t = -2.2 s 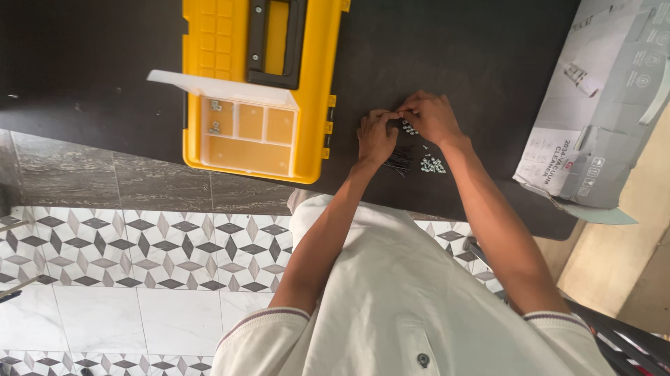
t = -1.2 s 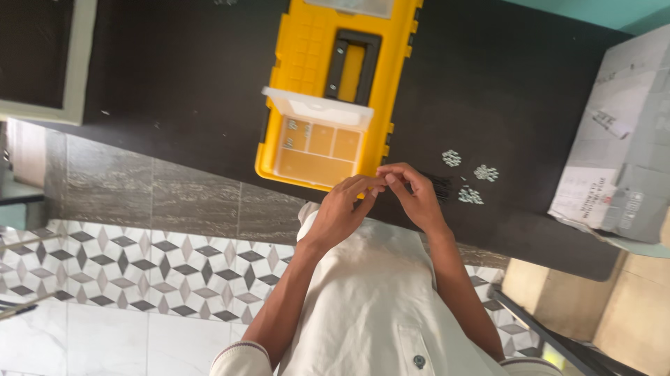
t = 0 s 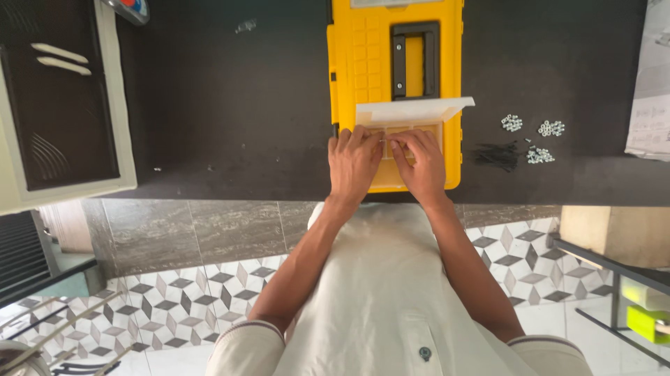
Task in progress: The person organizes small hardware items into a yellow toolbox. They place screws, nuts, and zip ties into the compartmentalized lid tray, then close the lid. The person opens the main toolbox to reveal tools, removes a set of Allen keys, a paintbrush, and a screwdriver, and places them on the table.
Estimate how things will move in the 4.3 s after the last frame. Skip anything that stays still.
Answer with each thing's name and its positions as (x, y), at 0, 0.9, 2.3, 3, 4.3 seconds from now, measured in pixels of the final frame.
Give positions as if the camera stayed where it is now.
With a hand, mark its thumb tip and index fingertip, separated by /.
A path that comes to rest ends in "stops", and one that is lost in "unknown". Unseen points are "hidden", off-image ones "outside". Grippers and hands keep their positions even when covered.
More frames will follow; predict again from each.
left hand: (379, 146)/(381, 133) (379, 149)/(375, 145) (427, 207)/(424, 201) (507, 176)/(502, 171) (475, 117)/(472, 115)
right hand: (391, 143)/(390, 137) (390, 148)/(388, 141) (430, 205)/(436, 200) (508, 174)/(513, 168) (487, 112)/(481, 112)

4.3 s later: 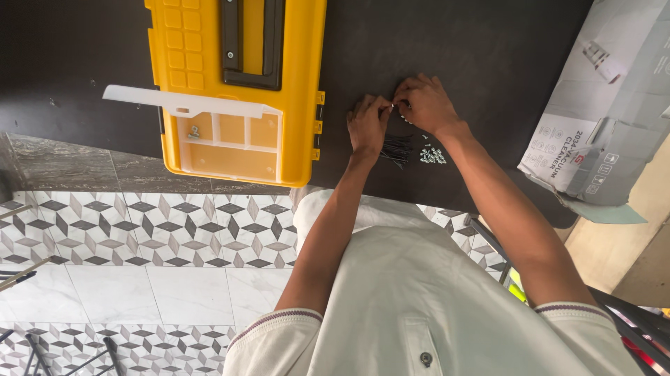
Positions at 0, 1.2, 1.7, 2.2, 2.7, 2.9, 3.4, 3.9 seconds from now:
small silver nut: hidden (397, 111) (399, 109) hidden hidden hidden hidden (220, 169)
left hand: (389, 109)/(387, 107) (394, 114)/(391, 113) (394, 113)/(394, 110) (360, 168)/(364, 146) (283, 231)/(281, 188) (254, 234)/(252, 188) (202, 232)/(197, 182) (183, 181)/(188, 165)
right hand: (403, 106)/(397, 104) (408, 106)/(400, 110) (410, 110)/(401, 109) (379, 172)/(370, 149) (311, 225)/(296, 177) (280, 240)/(268, 181) (229, 234)/(224, 170) (232, 178)/(231, 164)

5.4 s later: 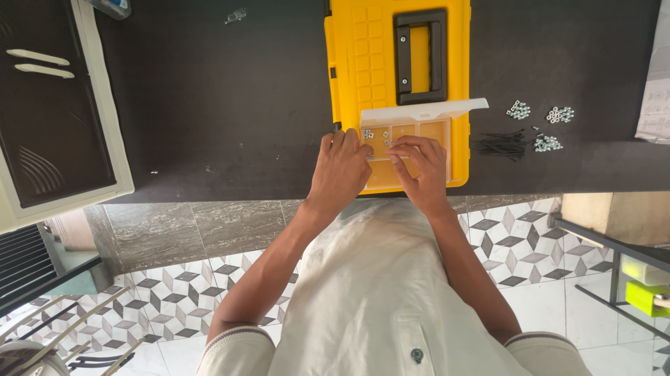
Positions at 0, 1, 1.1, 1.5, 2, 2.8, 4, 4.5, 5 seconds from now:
small silver nut: hidden hidden hidden hidden hidden hidden hidden (495, 100) (510, 112)
left hand: (364, 161)/(367, 153) (401, 166)/(394, 160) (407, 166)/(399, 160) (447, 171)/(443, 167) (525, 170)/(519, 170) (518, 152)/(516, 149) (488, 107)/(483, 107) (494, 106)/(489, 107) (532, 161)/(529, 155)
right hand: (392, 158)/(389, 152) (399, 163)/(402, 154) (405, 165)/(410, 156) (443, 169)/(453, 165) (514, 171)/(527, 168) (526, 152)/(532, 146) (501, 102)/(497, 102) (501, 100)/(497, 100) (515, 114)/(511, 106)

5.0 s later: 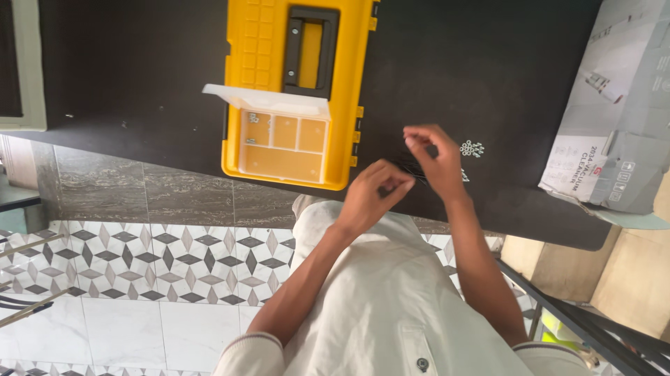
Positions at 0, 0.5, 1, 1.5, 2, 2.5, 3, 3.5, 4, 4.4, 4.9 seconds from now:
small silver nut: (406, 137) (316, 179) (271, 166) hidden hidden hidden hidden hidden hidden hidden hidden
small silver screw: hidden hidden hidden hidden hidden hidden hidden (253, 157) (278, 204) (320, 223) (412, 233)
left hand: (409, 187)/(408, 182) (285, 176)/(285, 174) (251, 170)/(249, 155) (254, 171)/(251, 151) (255, 169)/(256, 151) (260, 165)/(259, 157) (259, 158)/(256, 152) (253, 158)/(252, 154) (270, 208)/(272, 198) (313, 228)/(317, 217) (408, 236)/(410, 230)
right hand: (410, 140)/(408, 131) (321, 180)/(317, 173) (274, 179)/(272, 165) (260, 169)/(260, 149) (265, 175)/(270, 158) (263, 174)/(271, 159) (253, 172)/(260, 155) (256, 169)/(259, 159) (284, 211)/(286, 202) (326, 227)/(333, 221) (415, 236)/(419, 231)

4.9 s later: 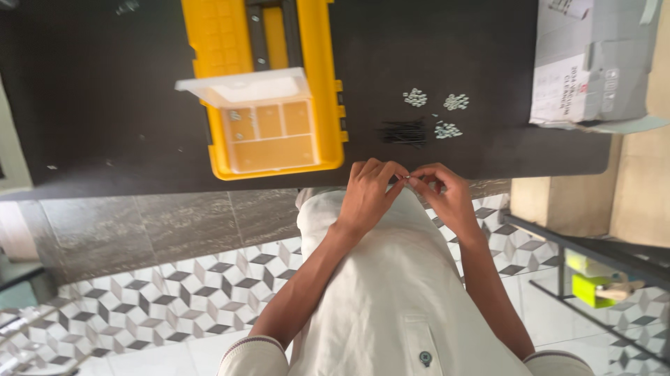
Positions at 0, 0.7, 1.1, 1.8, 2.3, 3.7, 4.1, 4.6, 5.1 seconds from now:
small silver screw: (406, 179) (436, 124) hidden hidden hidden hidden hidden hidden hidden
small silver nut: hidden hidden hidden hidden hidden (322, 137) (271, 148) (269, 143) (272, 142)
left hand: (403, 182)/(403, 174) (427, 141)/(430, 126) (430, 129)/(426, 107) (438, 128)/(417, 104) (437, 127)/(418, 105) (298, 163)/(300, 145) (236, 139)/(234, 133) (251, 139)/(248, 134) (251, 140)/(248, 136)
right hand: (411, 182)/(414, 176) (437, 127)/(440, 124) (434, 105)/(436, 104) (428, 99)/(427, 96) (428, 99)/(427, 95) (330, 143)/(326, 136) (275, 148)/(274, 145) stops

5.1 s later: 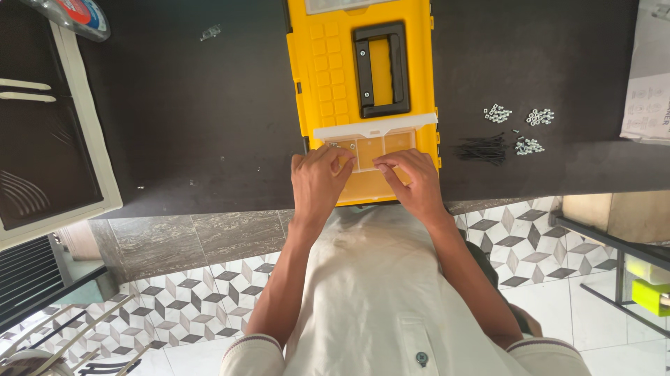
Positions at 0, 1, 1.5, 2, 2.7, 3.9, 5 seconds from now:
small silver nut: hidden hidden hidden (530, 82) (530, 82) (525, 88) (443, 142)
left hand: (352, 161)/(349, 158) (464, 186)/(461, 177) (537, 183)/(534, 176) (539, 135)/(536, 129) (525, 98)/(520, 95) (517, 94)/(510, 97) (392, 153)/(385, 152)
right hand: (380, 166)/(378, 163) (461, 183)/(459, 178) (524, 182)/(517, 181) (535, 135)/(532, 133) (537, 95)/(538, 91) (528, 89)/(526, 84) (450, 147)/(444, 143)

